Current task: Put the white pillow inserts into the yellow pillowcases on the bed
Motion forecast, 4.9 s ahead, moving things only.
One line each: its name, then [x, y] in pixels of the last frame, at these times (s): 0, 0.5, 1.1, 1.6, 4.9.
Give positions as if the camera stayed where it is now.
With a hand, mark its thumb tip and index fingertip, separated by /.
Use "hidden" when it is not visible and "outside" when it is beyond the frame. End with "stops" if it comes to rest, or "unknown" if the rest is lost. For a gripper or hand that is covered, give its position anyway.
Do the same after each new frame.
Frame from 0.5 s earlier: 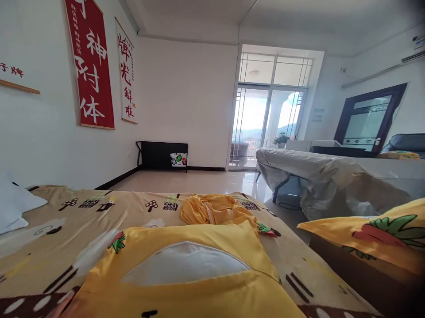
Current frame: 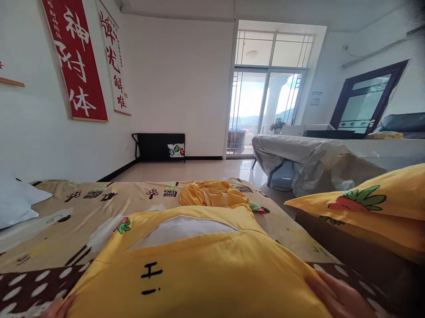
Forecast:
yellow pillowcase with "Hi" print: [193, 269] [197, 280] [186, 279] [195, 277] [214, 252]
white pillow insert: [185, 231] [188, 244] [183, 251] [190, 245] hidden
right hand: [297, 282]/[294, 285] [269, 254]/[261, 248] [221, 259]/[229, 274] [239, 224]/[233, 224] [256, 226]/[247, 219]

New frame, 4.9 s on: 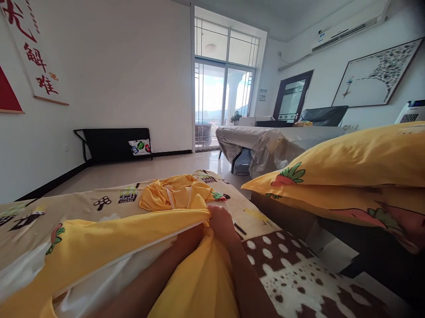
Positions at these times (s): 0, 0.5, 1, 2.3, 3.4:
yellow pillowcase with "Hi" print: [169, 261] [174, 268] [176, 273] [177, 286] [168, 296]
white pillow insert: hidden [115, 277] [116, 276] [98, 290] [105, 287]
right hand: [214, 218]/[205, 213] [211, 214]/[205, 206] [217, 215]/[208, 208] [210, 220]/[202, 212] [206, 210]/[205, 208]

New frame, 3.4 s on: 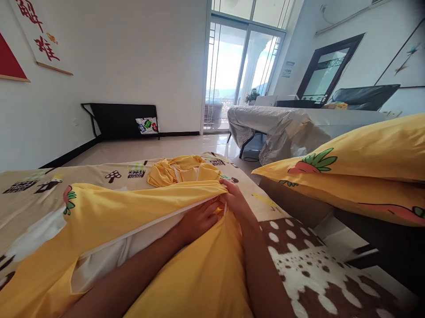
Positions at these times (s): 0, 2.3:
left hand: [217, 221]/[217, 218] [208, 205]/[212, 198]
right hand: [217, 191]/[215, 189] [212, 207]/[207, 202]

